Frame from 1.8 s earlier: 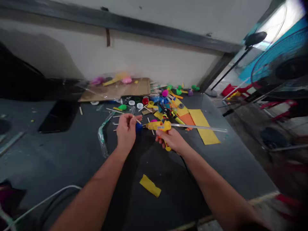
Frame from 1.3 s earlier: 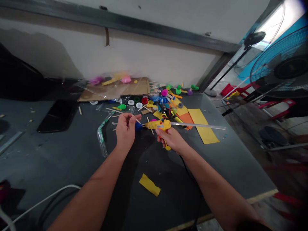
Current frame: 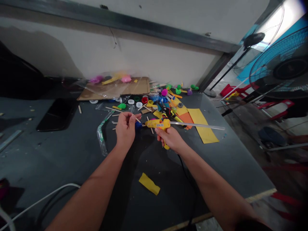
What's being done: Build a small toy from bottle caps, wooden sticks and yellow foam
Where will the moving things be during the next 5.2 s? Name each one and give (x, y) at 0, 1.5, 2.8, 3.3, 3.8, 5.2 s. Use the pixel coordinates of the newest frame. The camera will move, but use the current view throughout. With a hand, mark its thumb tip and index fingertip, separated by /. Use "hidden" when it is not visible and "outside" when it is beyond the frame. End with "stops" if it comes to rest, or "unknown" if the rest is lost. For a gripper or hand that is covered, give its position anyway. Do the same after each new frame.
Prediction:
yellow hot glue gun: (161, 124) (162, 124) (162, 124) (162, 125) (163, 124) (213, 130)
right hand: (155, 129)/(159, 140) (157, 129)/(159, 138) (157, 129)/(161, 139) (155, 130)/(160, 140) (158, 126)/(158, 133) (210, 131)/(212, 137)

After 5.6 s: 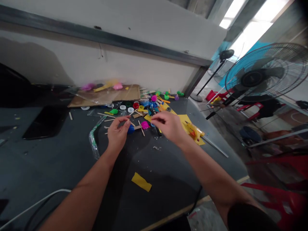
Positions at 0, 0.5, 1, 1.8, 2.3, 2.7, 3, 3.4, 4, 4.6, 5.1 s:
left hand: (130, 122)/(130, 120) (131, 122)/(130, 120) (133, 131)/(132, 124) stops
right hand: (154, 121)/(152, 121) (133, 123)/(132, 124) (137, 124)/(136, 124) (136, 126)/(136, 126) stops

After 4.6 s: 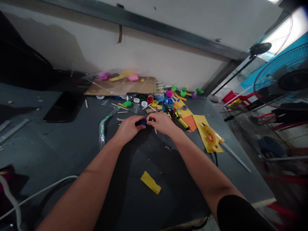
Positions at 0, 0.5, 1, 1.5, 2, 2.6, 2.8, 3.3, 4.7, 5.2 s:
toy of blue and pink bottle caps on a flat stick: (146, 123) (146, 122) (146, 122) (147, 123) (147, 123) (150, 123) (150, 122) (142, 122) (141, 127) (141, 124)
short wooden stick: (147, 119) (147, 120) (147, 120) (147, 119) (147, 119) (147, 119) (147, 118) (139, 115) (140, 119) (138, 118)
left hand: (145, 126)/(146, 118) (145, 126)/(146, 118) (145, 125)/(146, 118) (145, 126)/(146, 118) (145, 126)/(147, 118) (145, 125)/(146, 118) (144, 124)/(146, 116) (131, 120)/(139, 112) (132, 122)/(137, 113) (131, 123)/(136, 115)
right hand: (148, 122)/(147, 122) (148, 122)/(147, 122) (148, 123)/(147, 121) (147, 120)/(145, 120) (148, 120)/(146, 120) (152, 120)/(150, 110) (156, 125)/(156, 119) (145, 129)/(149, 123) (145, 125)/(146, 130) (147, 131)/(148, 124)

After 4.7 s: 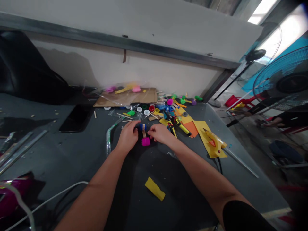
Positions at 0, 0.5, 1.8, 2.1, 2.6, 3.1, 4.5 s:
left hand: (136, 129)/(141, 121) (135, 131)/(140, 123) (139, 134)/(145, 128) stops
right hand: (148, 132)/(149, 137) (150, 137)/(151, 132) (148, 135)/(149, 133) (147, 134)/(149, 133) (144, 134)/(148, 132) (144, 131)/(144, 128) (144, 133)/(144, 130)

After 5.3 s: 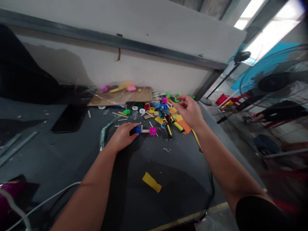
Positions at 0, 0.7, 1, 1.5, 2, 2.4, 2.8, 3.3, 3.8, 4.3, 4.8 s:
yellow hot glue gun: hidden (209, 138) (204, 132) (165, 128) (167, 130) (160, 132) stops
right hand: (175, 105)/(177, 101) (208, 143)/(208, 146) (206, 137)/(197, 138) (170, 125)/(158, 130) (162, 136)/(160, 139) (156, 139)/(155, 144) (155, 138)/(155, 144) (156, 138)/(156, 145) stops

